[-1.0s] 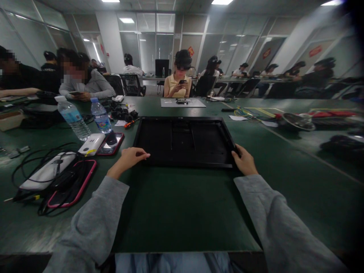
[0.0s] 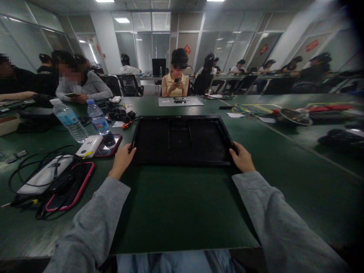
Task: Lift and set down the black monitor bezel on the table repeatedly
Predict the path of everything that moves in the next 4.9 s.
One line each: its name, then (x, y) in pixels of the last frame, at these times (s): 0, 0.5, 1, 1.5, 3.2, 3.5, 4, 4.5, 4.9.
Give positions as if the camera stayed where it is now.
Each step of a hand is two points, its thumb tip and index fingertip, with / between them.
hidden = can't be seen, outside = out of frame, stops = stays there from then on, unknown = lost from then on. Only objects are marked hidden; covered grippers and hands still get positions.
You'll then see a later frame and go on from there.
black monitor bezel frame: (181, 140) (181, 141) (182, 142) (182, 141) hidden hidden (236, 110) (191, 125) (183, 130)
black monitor back cover: (181, 140) (181, 140) (181, 140) (182, 141) hidden (277, 139) stops
left hand: (135, 148)/(133, 145) (136, 150)/(132, 145) (138, 149)/(133, 146) (136, 150)/(131, 146) (133, 147)/(131, 146) (134, 147)/(132, 146) (134, 146)/(130, 144) (134, 142)/(127, 135) (132, 143)/(131, 139)

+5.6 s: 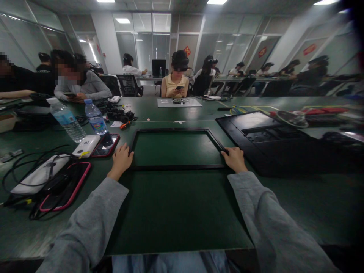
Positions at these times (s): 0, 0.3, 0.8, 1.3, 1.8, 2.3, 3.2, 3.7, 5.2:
black monitor bezel frame: (175, 149) (177, 145) (186, 123) (187, 122) (186, 124) (185, 123) (187, 124) (188, 124) (177, 149)
left hand: (132, 152)/(132, 149) (131, 149)/(130, 143) (127, 142)/(121, 134) (130, 142)/(124, 134) (128, 141)/(124, 133) (128, 141)/(121, 131) (131, 143)/(122, 132) (133, 146)/(127, 136) (134, 150)/(132, 146)
right hand: (222, 152)/(223, 150) (225, 149)/(224, 145) (236, 142)/(240, 137) (241, 141)/(247, 135) (234, 143)/(240, 138) (232, 144)/(237, 139) (236, 143)/(243, 136) (233, 145)/(241, 137) (226, 151)/(225, 148)

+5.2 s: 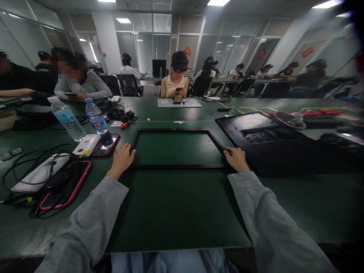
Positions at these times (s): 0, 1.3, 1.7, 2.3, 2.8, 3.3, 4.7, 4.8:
black monitor bezel frame: (177, 149) (179, 146) (176, 145) (173, 123) (175, 108) (181, 127) (179, 140) (179, 140)
black monitor back cover: (270, 142) (270, 142) (270, 142) (246, 137) (227, 134) (179, 141) stops
left hand: (134, 150)/(133, 145) (150, 164)/(148, 154) (147, 158)/(143, 155) (140, 146)/(136, 144) (136, 142)/(132, 140) (145, 148)/(141, 145) (143, 151)/(142, 152) (135, 147)/(134, 142)
right hand: (225, 151)/(224, 148) (235, 149)/(239, 142) (289, 161)/(330, 162) unknown

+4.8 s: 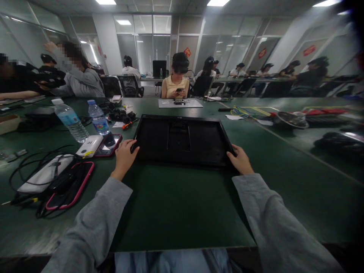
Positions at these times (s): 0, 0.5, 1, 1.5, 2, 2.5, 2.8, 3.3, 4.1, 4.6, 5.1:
black monitor bezel frame: (181, 140) (182, 140) (183, 138) (183, 141) (182, 141) (182, 142) (182, 143) (180, 143) (209, 136) (265, 138) (278, 141)
black monitor back cover: (180, 141) (180, 141) (180, 141) (180, 141) (180, 141) (180, 141) (182, 143) (180, 143) (209, 137) (264, 140) (275, 142)
right hand: (227, 152)/(230, 144) (228, 149)/(230, 143) (231, 149)/(232, 141) (231, 150)/(233, 142) (230, 151)/(232, 143) (230, 152)/(231, 144) (228, 151)/(231, 145) (223, 150)/(226, 141) (245, 151)/(250, 143) (275, 159)/(305, 155) (278, 153)/(309, 143)

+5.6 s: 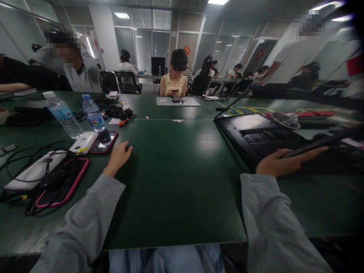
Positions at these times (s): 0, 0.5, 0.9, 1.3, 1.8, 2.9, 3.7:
black monitor bezel frame: (279, 118) (220, 113) (188, 124) (180, 123) (188, 119) (178, 131) (177, 145)
left hand: (131, 147)/(129, 142) (128, 144)/(126, 138) (130, 135)/(132, 137) (135, 140)/(135, 144) (132, 137)/(132, 140) (132, 142)/(129, 139) (141, 149)/(140, 143)
right hand: (280, 151)/(326, 143) (254, 143)/(277, 134) (245, 143)/(253, 134) (227, 144)/(229, 141) (235, 142)/(237, 140) (226, 146)/(229, 142) (224, 151)/(224, 149)

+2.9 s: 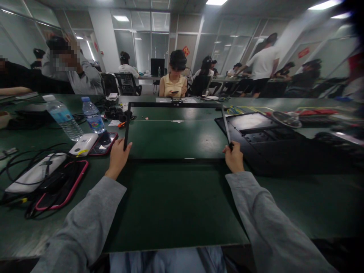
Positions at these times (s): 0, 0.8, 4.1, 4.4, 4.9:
black monitor bezel frame: (177, 132) (176, 146) (185, 132) (185, 136) (182, 138)
left hand: (131, 144)/(128, 140) (140, 150)/(139, 145) (150, 156)/(148, 151) (151, 159)/(150, 154) (150, 161)/(147, 156)
right hand: (225, 147)/(228, 142) (224, 152)/(223, 149) unknown

